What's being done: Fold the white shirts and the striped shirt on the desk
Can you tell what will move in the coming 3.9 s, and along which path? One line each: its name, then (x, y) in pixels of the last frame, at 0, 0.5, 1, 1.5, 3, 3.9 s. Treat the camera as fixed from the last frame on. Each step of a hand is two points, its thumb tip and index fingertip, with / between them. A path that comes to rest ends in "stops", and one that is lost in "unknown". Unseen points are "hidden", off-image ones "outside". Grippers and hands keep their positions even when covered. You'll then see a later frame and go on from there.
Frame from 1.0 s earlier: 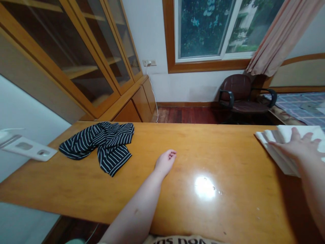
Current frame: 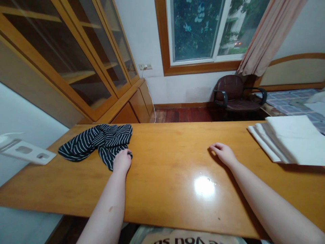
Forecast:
black and white striped shirt: (102, 141) (130, 150) (150, 157) (159, 154) (182, 172) (182, 172)
left hand: (130, 154)/(131, 151) (190, 172)/(195, 171) (204, 200)/(216, 192) (154, 175)/(155, 156) (172, 153)/(175, 148) (172, 153)/(172, 155)
right hand: (211, 147)/(210, 150) (204, 148)/(203, 149) (192, 167)/(187, 162) (213, 150)/(210, 150) (197, 154)/(198, 141) (207, 154)/(209, 156)

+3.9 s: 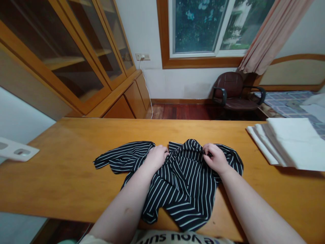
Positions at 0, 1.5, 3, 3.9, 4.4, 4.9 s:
black and white striped shirt: (178, 175) (179, 177) (175, 164) (174, 165) (176, 165) (174, 162)
left hand: (168, 152)/(168, 153) (168, 155)/(168, 150) (169, 145)/(163, 132) (160, 137)/(159, 129) (128, 181)/(127, 177) (128, 172)/(131, 168)
right hand: (205, 155)/(207, 156) (205, 148)/(206, 148) (188, 144)/(189, 132) (205, 181)/(200, 163) (212, 199)/(213, 201) (228, 177)/(223, 175)

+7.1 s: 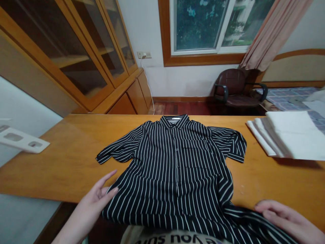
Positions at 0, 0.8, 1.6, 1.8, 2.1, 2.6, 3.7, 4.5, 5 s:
left hand: (119, 187)/(115, 172) (145, 216)/(150, 217) (188, 139)/(185, 130) (188, 139)/(185, 129) (196, 135)/(189, 128) (201, 142)/(197, 131) unknown
right hand: (260, 210)/(253, 211) (233, 223)/(235, 229) (187, 153)/(189, 140) (199, 145)/(197, 139) (230, 144)/(243, 146) (235, 146)/(243, 139) unknown

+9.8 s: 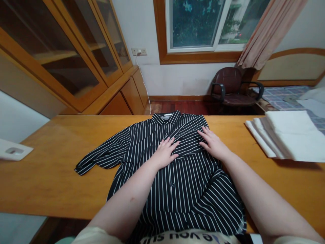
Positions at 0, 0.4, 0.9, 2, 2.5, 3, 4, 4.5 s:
right hand: (201, 142)/(199, 131) (203, 141)/(203, 132) (177, 155)/(174, 141) (199, 133)/(202, 125) (199, 133)/(202, 125) (188, 137)/(183, 138) (176, 150)/(176, 145) (175, 152)/(175, 147)

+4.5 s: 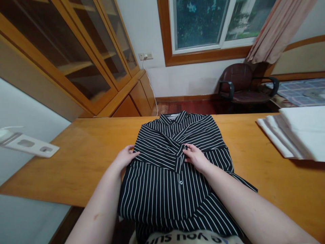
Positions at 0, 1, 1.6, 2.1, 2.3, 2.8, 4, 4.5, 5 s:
black and white striped shirt: (180, 170) (179, 171) (178, 168) (179, 168) (179, 169) (180, 169) (184, 170) (185, 170) (187, 170)
left hand: (139, 151)/(135, 147) (143, 136)/(141, 132) (142, 124)/(142, 124) (158, 129)/(154, 124) (165, 135)/(161, 128) (159, 133)/(151, 127) unknown
right hand: (182, 150)/(182, 146) (178, 157)/(178, 146) (180, 153)/(178, 145) (180, 153)/(177, 148) (180, 153)/(178, 147) (178, 156)/(175, 152) (201, 169)/(199, 154) (229, 210)/(228, 189) (187, 145)/(189, 135)

